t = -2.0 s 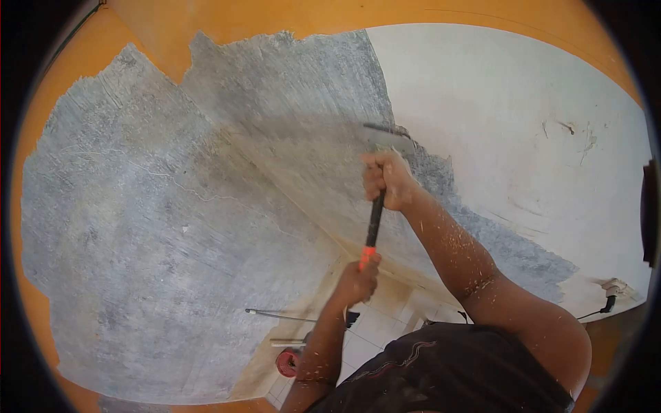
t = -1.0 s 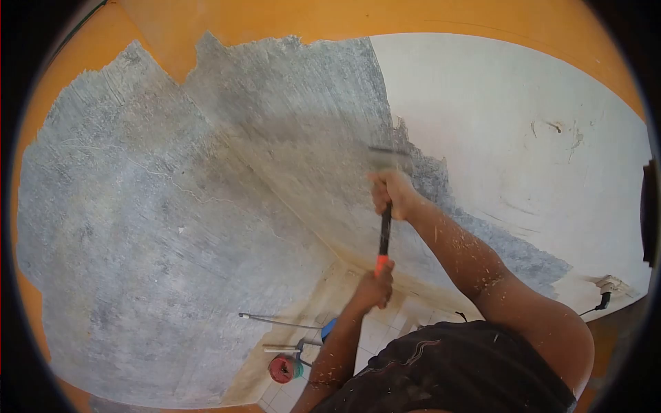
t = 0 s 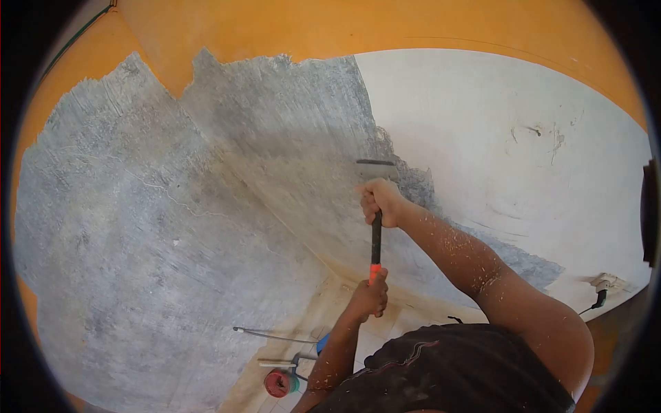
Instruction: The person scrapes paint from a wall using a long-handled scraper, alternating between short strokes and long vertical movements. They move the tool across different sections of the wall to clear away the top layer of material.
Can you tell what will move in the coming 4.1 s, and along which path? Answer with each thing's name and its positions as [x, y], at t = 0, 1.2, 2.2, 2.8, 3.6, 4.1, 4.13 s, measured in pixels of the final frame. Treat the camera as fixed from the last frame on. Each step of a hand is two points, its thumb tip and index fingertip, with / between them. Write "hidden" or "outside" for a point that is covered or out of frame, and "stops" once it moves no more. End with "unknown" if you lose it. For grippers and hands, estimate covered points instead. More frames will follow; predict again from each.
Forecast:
long-handled scraper with black and orange grip: [376, 230] [369, 216] [359, 208] [372, 218] [361, 210] [362, 221] [364, 224]
left hand: [382, 265]/[381, 289] [379, 260]/[374, 280] [372, 263]/[365, 267] [373, 264]/[381, 270] [367, 264]/[368, 274] [365, 276]/[366, 286] [367, 278]/[368, 287]
right hand: [357, 182]/[374, 189] [347, 166]/[364, 174] [346, 169]/[350, 169] [355, 162]/[368, 180] [350, 150]/[360, 174] [353, 162]/[363, 182] [355, 164]/[365, 184]

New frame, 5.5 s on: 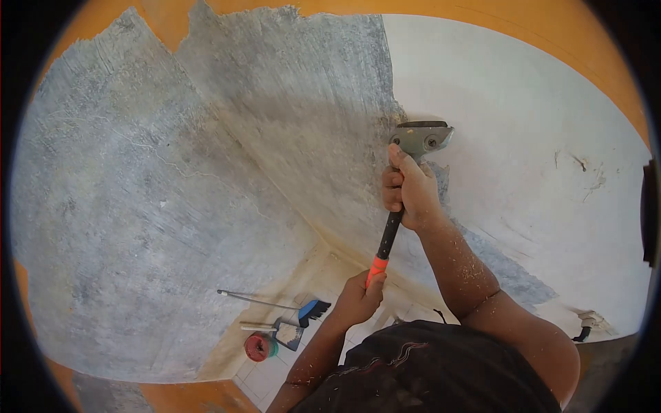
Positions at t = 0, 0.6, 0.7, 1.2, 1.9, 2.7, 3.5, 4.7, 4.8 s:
long-handled scraper with black and orange grip: [395, 217] [389, 214] [389, 213] [385, 214] [374, 214] [370, 226] [398, 234] [399, 232] [405, 245]
left hand: [382, 273]/[381, 288] [375, 272]/[374, 291] [378, 272]/[376, 290] [371, 266]/[368, 284] [357, 256]/[349, 269] [357, 271]/[348, 271] [377, 287]/[383, 284] [386, 286]/[389, 306] [392, 292]/[395, 311]
right hand: [392, 146]/[397, 162] [387, 142]/[393, 162] [383, 138]/[390, 157] [387, 144]/[391, 160] [386, 150]/[390, 167] [372, 190]/[378, 199] [408, 175]/[410, 196] [400, 179]/[412, 194] [402, 195]/[414, 208]

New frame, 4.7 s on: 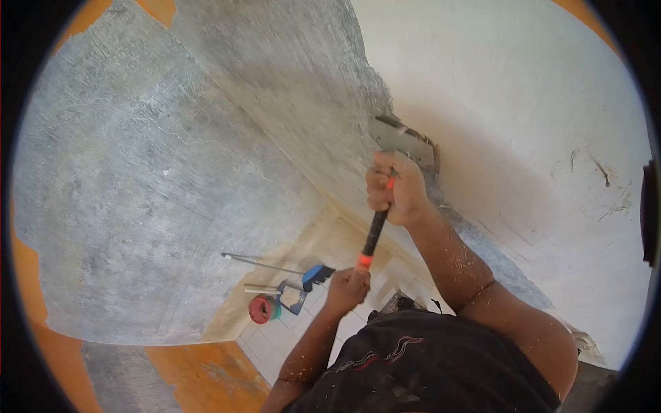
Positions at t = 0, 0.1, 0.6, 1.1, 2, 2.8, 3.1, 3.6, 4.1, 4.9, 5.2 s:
long-handled scraper with black and orange grip: [380, 214] [388, 228] [395, 234] [390, 219] [376, 212] [378, 209] [387, 221] [373, 206] [365, 200] [368, 191] [380, 221]
left hand: [366, 269]/[368, 289] [373, 275]/[375, 295] [381, 278]/[382, 298] [375, 273]/[377, 291] [366, 266]/[367, 282] [367, 263]/[364, 282] [378, 268]/[373, 288] [365, 261]/[360, 282] [355, 256]/[353, 275] [358, 248]/[354, 268] [371, 265]/[367, 285]
right hand: [381, 156]/[394, 174] [386, 173]/[398, 189] [392, 177]/[406, 193] [390, 166]/[403, 183] [374, 154]/[389, 170] [375, 152]/[391, 167] [382, 163]/[395, 180] [371, 151]/[385, 166] [366, 144]/[378, 160] [362, 131]/[377, 147] [375, 158]/[386, 173]

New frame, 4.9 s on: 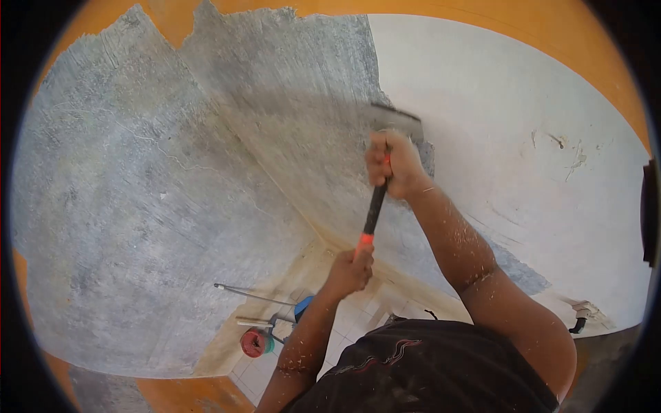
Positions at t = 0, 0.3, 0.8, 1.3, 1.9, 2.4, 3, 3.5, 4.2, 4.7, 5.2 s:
long-handled scraper with black and orange grip: [379, 193] [388, 221] [388, 221] [391, 211] [394, 217] [395, 233] [390, 207] [391, 215] [397, 234] [395, 224] [394, 219]
left hand: [370, 249]/[367, 268] [382, 266]/[379, 285] [383, 265]/[377, 285] [383, 263]/[379, 284] [386, 267]/[381, 286] [390, 274]/[386, 296] [383, 262]/[378, 283] [383, 263]/[378, 283] [388, 274]/[384, 294] [384, 268]/[378, 288] [383, 269]/[377, 287]
right hand: [375, 142]/[388, 154] [382, 167]/[392, 178] [383, 168]/[396, 179] [385, 161]/[398, 174] [391, 171]/[404, 184] [392, 176]/[405, 190] [390, 158]/[405, 172] [393, 165]/[407, 177] [396, 185]/[411, 196] [396, 178]/[409, 191] [398, 175]/[411, 188]

